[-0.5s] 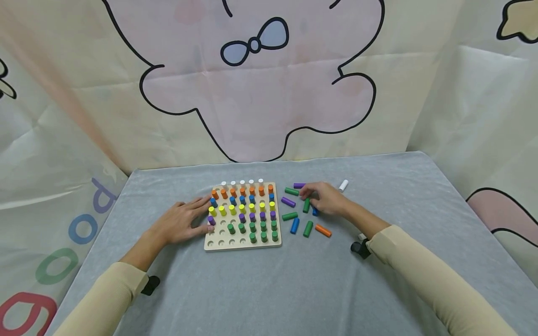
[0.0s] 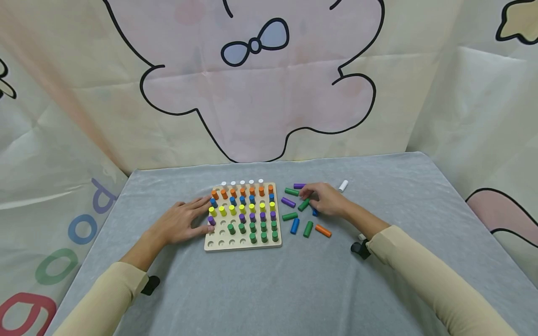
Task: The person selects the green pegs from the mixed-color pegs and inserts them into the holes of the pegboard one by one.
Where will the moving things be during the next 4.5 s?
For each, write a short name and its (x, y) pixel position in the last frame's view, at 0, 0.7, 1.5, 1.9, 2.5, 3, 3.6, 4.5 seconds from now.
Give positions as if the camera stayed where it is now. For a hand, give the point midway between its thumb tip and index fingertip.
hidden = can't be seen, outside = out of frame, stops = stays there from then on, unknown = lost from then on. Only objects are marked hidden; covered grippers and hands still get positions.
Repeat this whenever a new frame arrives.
green peg: (303, 205) (303, 204) (303, 202) (299, 199) (269, 198) (249, 216) (242, 233) (242, 238)
right hand: (308, 201) (308, 201) (302, 199) (298, 195) (269, 194) (247, 216) (239, 229) (238, 236)

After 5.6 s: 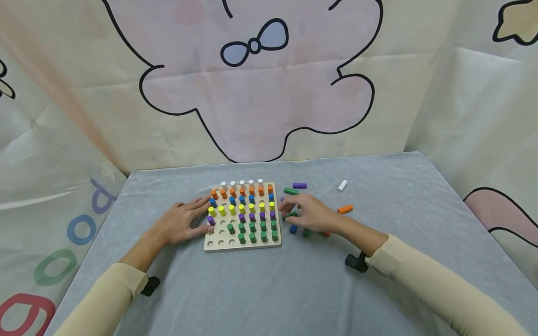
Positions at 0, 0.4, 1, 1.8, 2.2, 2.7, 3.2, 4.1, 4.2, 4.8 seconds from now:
green peg: (306, 233) (306, 233) (308, 229) (305, 226) (305, 224) (304, 224) (306, 222) (301, 222) (299, 222) (284, 213)
right hand: (285, 217) (304, 219) (309, 221) (310, 220) (310, 219) (309, 219) (310, 217) (300, 219) (298, 219) (283, 210)

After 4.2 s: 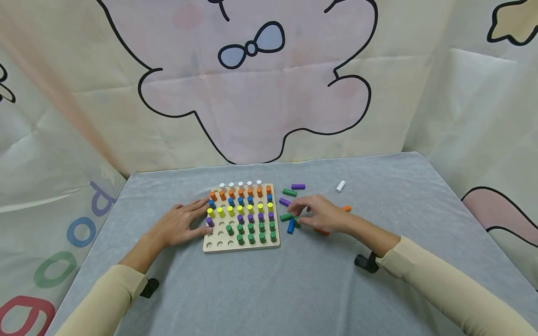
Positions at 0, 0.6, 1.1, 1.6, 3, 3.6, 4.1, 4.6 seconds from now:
green peg: (297, 222) (282, 214) (258, 209) (240, 222) (229, 239) stops
right hand: (296, 219) (281, 211) (259, 208) (239, 220) (226, 236) (225, 235) (254, 213) (285, 208)

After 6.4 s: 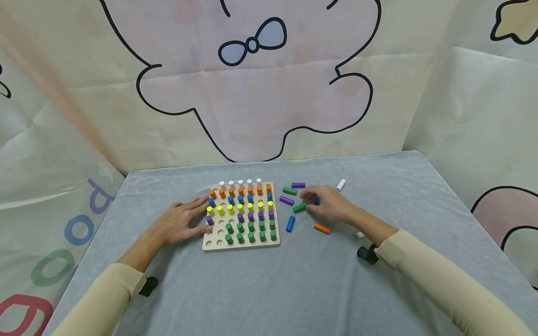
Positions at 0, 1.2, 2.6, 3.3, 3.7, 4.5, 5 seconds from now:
green peg: (299, 207) (288, 203) (225, 220) (219, 233) (218, 236) stops
right hand: (307, 205) (289, 201) (225, 217) (216, 230) (215, 233) (223, 224) (269, 187)

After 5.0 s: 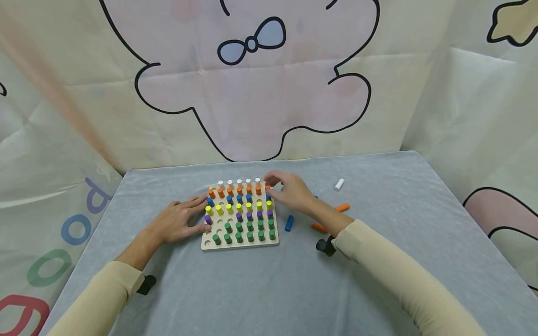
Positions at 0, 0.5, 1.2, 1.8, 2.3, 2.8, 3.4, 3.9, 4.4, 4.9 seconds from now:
green peg: (288, 190) (288, 190) (289, 191) (295, 189) (301, 190) (298, 190) (295, 192) (284, 187) (254, 199) (224, 215)
right hand: (268, 187) (293, 188) (296, 192) (303, 187) (305, 187) (301, 187) (295, 189) (285, 184) (254, 196) (223, 211)

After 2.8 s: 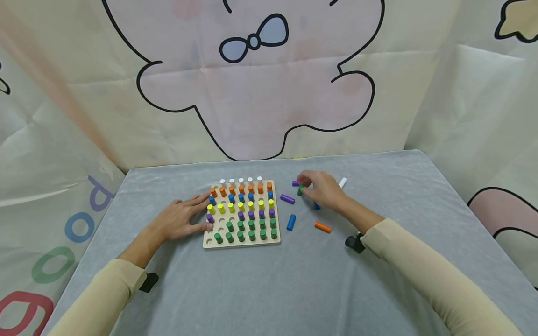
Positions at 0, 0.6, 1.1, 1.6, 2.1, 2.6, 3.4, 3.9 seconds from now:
green peg: (300, 189) (297, 191) (286, 186) (256, 198) (225, 214) (214, 224) (207, 237) (207, 237)
right hand: (303, 186) (297, 189) (287, 183) (256, 195) (225, 210) (212, 221) (203, 231) (204, 233)

